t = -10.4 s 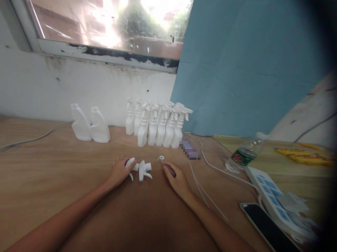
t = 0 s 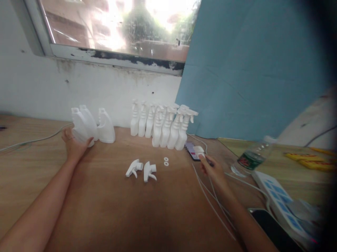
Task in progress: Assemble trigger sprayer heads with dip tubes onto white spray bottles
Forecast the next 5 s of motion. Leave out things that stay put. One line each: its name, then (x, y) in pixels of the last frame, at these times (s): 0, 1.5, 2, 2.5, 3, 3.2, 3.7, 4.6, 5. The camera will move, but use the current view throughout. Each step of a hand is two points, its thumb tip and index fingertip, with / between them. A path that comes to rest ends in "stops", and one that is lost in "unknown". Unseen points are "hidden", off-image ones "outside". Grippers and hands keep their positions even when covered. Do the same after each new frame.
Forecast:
small screwdriver: (209, 161) (174, 192) (168, 197) (176, 204) (168, 201) (166, 205) (174, 208) (187, 172) (187, 171)
white trigger sprayer head: (199, 151) (140, 175) (141, 177) (147, 186) (141, 179) (142, 179) (143, 178) (124, 162) (126, 165)
small white ring gasket: hidden hidden hidden hidden hidden hidden (152, 178) (171, 159) (171, 159)
thin translucent dip tube: (215, 193) (210, 200) (210, 200) (210, 200) (210, 200) (210, 200) (210, 200) hidden hidden
right hand: (200, 155)/(199, 157) (167, 190)/(164, 176) (164, 196)/(158, 188) (167, 202)/(163, 207) (162, 198)/(156, 196) (159, 206)/(152, 196) (165, 200)/(155, 189) (179, 165)/(174, 166) (180, 165)/(176, 161)

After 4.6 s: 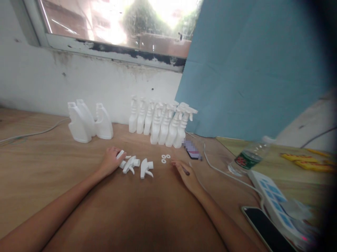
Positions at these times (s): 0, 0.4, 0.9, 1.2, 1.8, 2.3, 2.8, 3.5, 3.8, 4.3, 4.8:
small screwdriver: (184, 169) (184, 168) (184, 167) (186, 167) (187, 169) (193, 148) (195, 140) (190, 139) (208, 135) (249, 128) (223, 147)
white trigger sprayer head: (121, 157) (123, 161) (130, 164) stops
white trigger sprayer head: (160, 106) (160, 106) (160, 106) (160, 106) (154, 103) (170, 112) (176, 125) (179, 125) (191, 124) (249, 101) (209, 137)
white plastic spray bottle: (155, 132) (155, 132) (155, 132) (155, 132) (151, 132) (146, 157) (143, 157) (140, 171) (129, 178) (108, 135) (99, 127)
thin translucent dip tube: hidden hidden hidden hidden hidden hidden hidden hidden hidden (203, 142) (218, 188)
left hand: (125, 153)/(123, 155) (125, 152)/(124, 155) (132, 156)/(132, 152) (147, 138)/(145, 133) (153, 124)/(149, 120) (150, 135)/(155, 127) (161, 160)/(159, 139) (158, 157)/(162, 142) (145, 145)/(163, 154) (111, 121)/(105, 112) (103, 120)/(91, 111)
right hand: (177, 163)/(171, 163) (177, 162)/(174, 158) (178, 162)/(175, 158) (179, 161)/(177, 157) (180, 163)/(177, 158) (178, 139)/(175, 133) (172, 132)/(175, 134) (171, 136)/(170, 132) (187, 135)/(178, 127) (238, 114)/(239, 113) (209, 142)/(214, 150)

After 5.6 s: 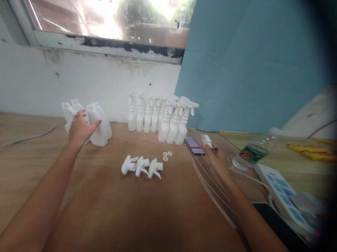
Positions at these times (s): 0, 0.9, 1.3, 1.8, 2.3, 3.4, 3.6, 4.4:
small screwdriver: (214, 149) (170, 198) (187, 180) (174, 193) (180, 194) (182, 198) (177, 193) (183, 188)
white trigger sprayer head: (206, 141) (151, 177) (143, 174) (144, 174) (145, 176) (147, 183) (145, 183) (142, 174)
thin translucent dip tube: (219, 184) (211, 184) stops
left hand: (102, 121)/(84, 110) (154, 181)/(154, 178) (140, 168)/(147, 173) (143, 167)/(147, 178) (148, 172)/(149, 176) (152, 178)/(153, 183) (149, 173)/(150, 183) (140, 165)/(145, 173)
right hand: (206, 144)/(204, 144) (161, 189)/(154, 173) (178, 171)/(171, 174) (166, 187)/(159, 183) (168, 189)/(162, 191) (170, 192)/(165, 202) (171, 186)/(163, 193) (171, 176)/(162, 170)

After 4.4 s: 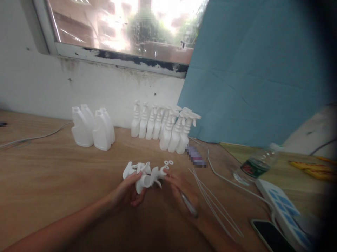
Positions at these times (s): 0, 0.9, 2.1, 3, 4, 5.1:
small screwdriver: (184, 198) (192, 173) (192, 173) (192, 174) (175, 184) (169, 185)
white trigger sprayer head: (144, 181) (157, 209) (121, 163) (118, 160) (122, 164) (118, 163)
small white ring gasket: (165, 169) (173, 167) stops
left hand: (143, 171)/(146, 180) (153, 215)/(163, 213) (126, 164)/(130, 161) (128, 174)/(132, 170) (132, 175)/(135, 161) (134, 175)/(135, 161)
right hand: (172, 185)/(165, 178) (183, 165)/(179, 167) (182, 165)/(178, 168) (182, 166)/(178, 168) (167, 177)/(162, 173) (163, 179)/(156, 175)

